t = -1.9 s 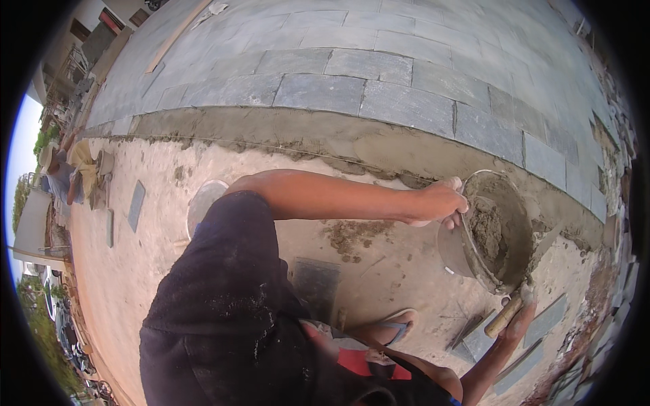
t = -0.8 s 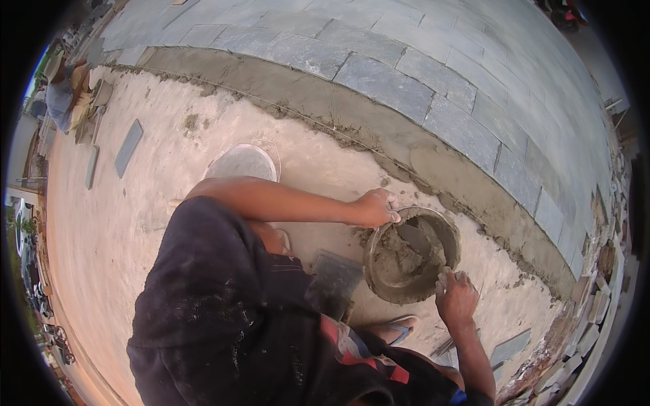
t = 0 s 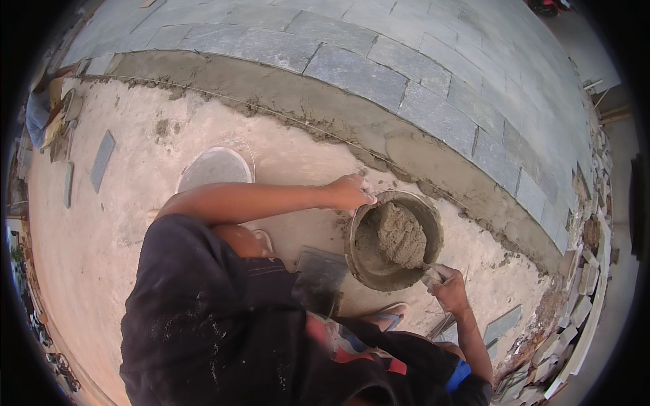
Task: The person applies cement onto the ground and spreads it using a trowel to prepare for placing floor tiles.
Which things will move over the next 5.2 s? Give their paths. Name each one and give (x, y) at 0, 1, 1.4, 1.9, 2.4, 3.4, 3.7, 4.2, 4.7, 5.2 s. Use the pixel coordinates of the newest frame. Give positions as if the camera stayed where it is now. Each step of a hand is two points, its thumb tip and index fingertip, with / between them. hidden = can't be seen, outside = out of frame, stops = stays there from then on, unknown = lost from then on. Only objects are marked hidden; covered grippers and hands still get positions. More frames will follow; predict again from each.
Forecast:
steel trowel with wooden handle: (410, 247) (400, 121) (399, 136) (365, 159) (372, 158) (323, 135) (362, 149) (377, 157) (366, 148) (311, 121)
orange bucket with pale gray interior: (216, 178) (217, 197) (187, 189) (138, 190) (127, 150) stops
left hand: (374, 201)/(367, 200) (183, 191)/(185, 195) (156, 191)/(158, 195) (119, 190)/(114, 189) (218, 135)/(194, 134) (232, 148)/(200, 143) unknown
right hand: (426, 281)/(427, 271) (413, 152)/(421, 142) (412, 170)/(415, 167) (359, 188)/(366, 191) (353, 184)/(372, 184) (314, 153)/(320, 160) (350, 171)/(353, 176) (366, 180)/(365, 180) (352, 164)/(348, 168) (309, 144)/(314, 150)

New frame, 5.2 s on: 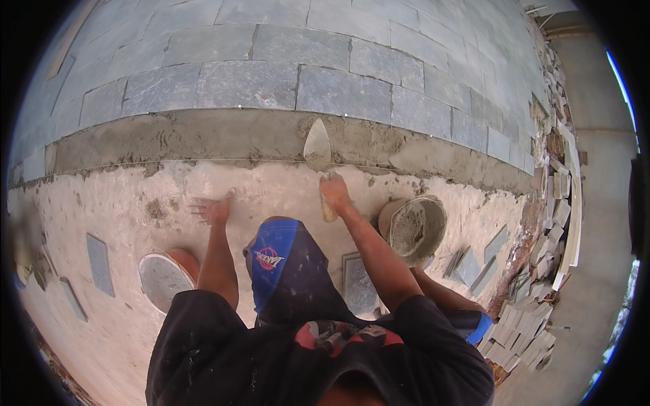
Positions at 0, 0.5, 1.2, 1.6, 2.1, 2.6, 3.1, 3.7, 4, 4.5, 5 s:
steel trowel with wooden handle: (319, 152) (320, 160) (305, 155) (341, 144) (375, 150) (392, 158) (402, 163) (396, 168) (406, 166) (404, 149) (400, 152)
right hand: (328, 177)/(330, 178) (315, 184)/(314, 186) (316, 184)/(327, 175) (352, 174)/(362, 166) (377, 181)/(388, 172) (385, 184)/(396, 183) (388, 179)/(395, 183) (397, 182)/(404, 182) (394, 178)/(396, 182) (390, 151)/(382, 156) (383, 161)/(381, 165)

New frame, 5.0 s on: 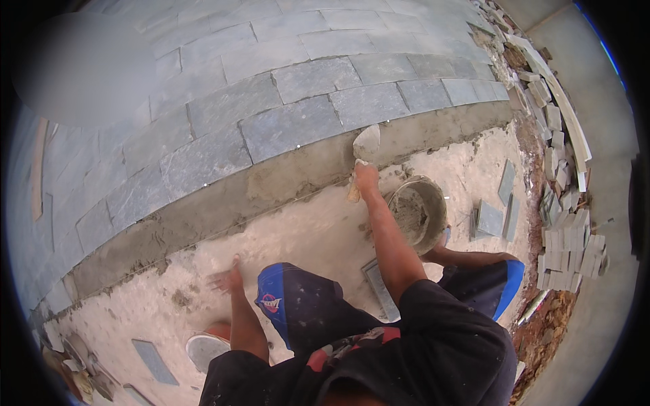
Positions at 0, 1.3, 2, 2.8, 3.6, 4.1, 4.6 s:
mortar-coated bucket: (414, 214) (414, 214) (414, 214) (414, 214) (414, 214) (406, 215) (406, 225)
steel trowel with wooden handle: (365, 150) (278, 189) (254, 201) (312, 168) (442, 216) (416, 211) (411, 227)
right hand: (354, 167)/(354, 171) (288, 208)/(289, 216) (257, 220)/(261, 225) (335, 186)/(343, 176) (456, 241)/(460, 233) (432, 227)/(432, 226) (426, 242)/(425, 236)

